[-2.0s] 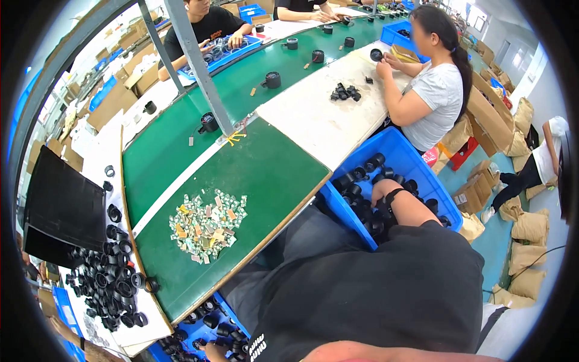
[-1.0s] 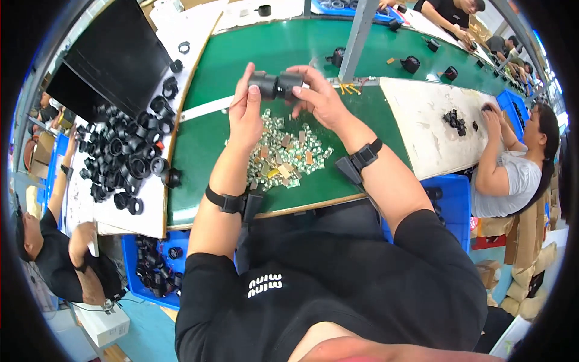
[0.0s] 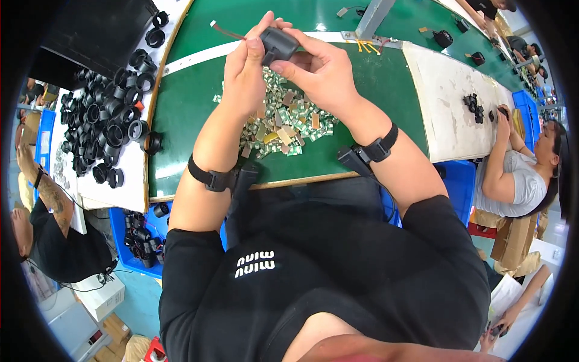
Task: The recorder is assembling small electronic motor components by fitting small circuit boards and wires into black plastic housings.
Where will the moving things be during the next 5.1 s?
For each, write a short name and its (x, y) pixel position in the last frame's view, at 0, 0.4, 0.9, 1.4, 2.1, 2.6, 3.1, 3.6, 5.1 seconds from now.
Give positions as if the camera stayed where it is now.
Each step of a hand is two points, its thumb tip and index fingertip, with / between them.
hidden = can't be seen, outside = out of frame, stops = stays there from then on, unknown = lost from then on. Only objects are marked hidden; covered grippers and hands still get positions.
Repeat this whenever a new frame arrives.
black outer housing with hinge bracket: (280, 44) (251, 54) (267, 75) (286, 89) (271, 70) (280, 79) (288, 89) (297, 90) (351, 8)
black cylindrical insert with short wire: (268, 42) (243, 50) (263, 74) (284, 88) hidden hidden (286, 89) (296, 90) (352, 5)
small green circuit board: hidden hidden (307, 35) (303, 41) (300, 48) (302, 51) (300, 49) (315, 55) outside
left hand: (251, 35)/(274, 13) (218, 27)/(223, 17) (250, 30)/(256, 31) (286, 49)/(291, 49) (288, 55)/(289, 52) (289, 61)/(290, 55) (287, 53)/(290, 53) (276, 62)/(279, 59) (248, 41)/(242, 30)
right hand: (276, 65)/(280, 33) (280, 58)/(280, 56) (309, 36)/(308, 36) (307, 36)/(307, 39) (303, 45)/(305, 51) (300, 51)/(308, 57) (298, 52)/(305, 58) (294, 65)/(301, 68) (392, 41)/(395, 36)

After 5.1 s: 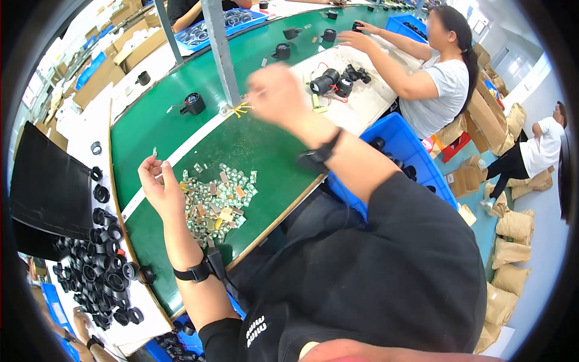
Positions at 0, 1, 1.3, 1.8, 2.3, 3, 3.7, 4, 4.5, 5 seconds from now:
black lamp insert with red wire and green battery: (324, 82) (189, 151) (177, 157) (181, 152) (174, 171) (170, 139) (187, 144) (187, 148) (187, 153) (199, 135)
black outer housing with hinge bracket: hidden hidden hidden hidden hidden (254, 94) (204, 123) (198, 137) (194, 148) (205, 129)
left hand: (163, 163)/(155, 157) (177, 169)/(177, 137) (162, 176)/(161, 148) (174, 172)/(158, 147) (149, 164)/(167, 152) (174, 158)/(146, 140) (190, 157)/(160, 136) (197, 162)/(163, 136) (189, 174)/(167, 138) (212, 179)/(183, 136)
right hand: (252, 92)/(252, 86) (225, 153)/(205, 114) (329, 108)/(333, 94) (370, 171)/(383, 156) (367, 164)/(375, 160) (258, 115)/(239, 77) (203, 135)/(188, 114) (203, 154)/(180, 125) (198, 172)/(179, 135) (196, 152)/(190, 111)

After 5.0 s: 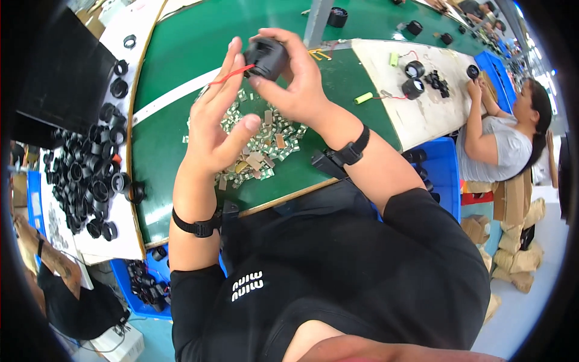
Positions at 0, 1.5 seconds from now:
black lamp insert with red wire and green battery: (260, 62) (273, 25)
black outer housing with hinge bracket: (269, 58) (273, 29)
left hand: (262, 121)/(246, 55) (255, 106)/(255, 103)
right hand: (251, 81)/(264, 31) (405, 79)/(420, 80)

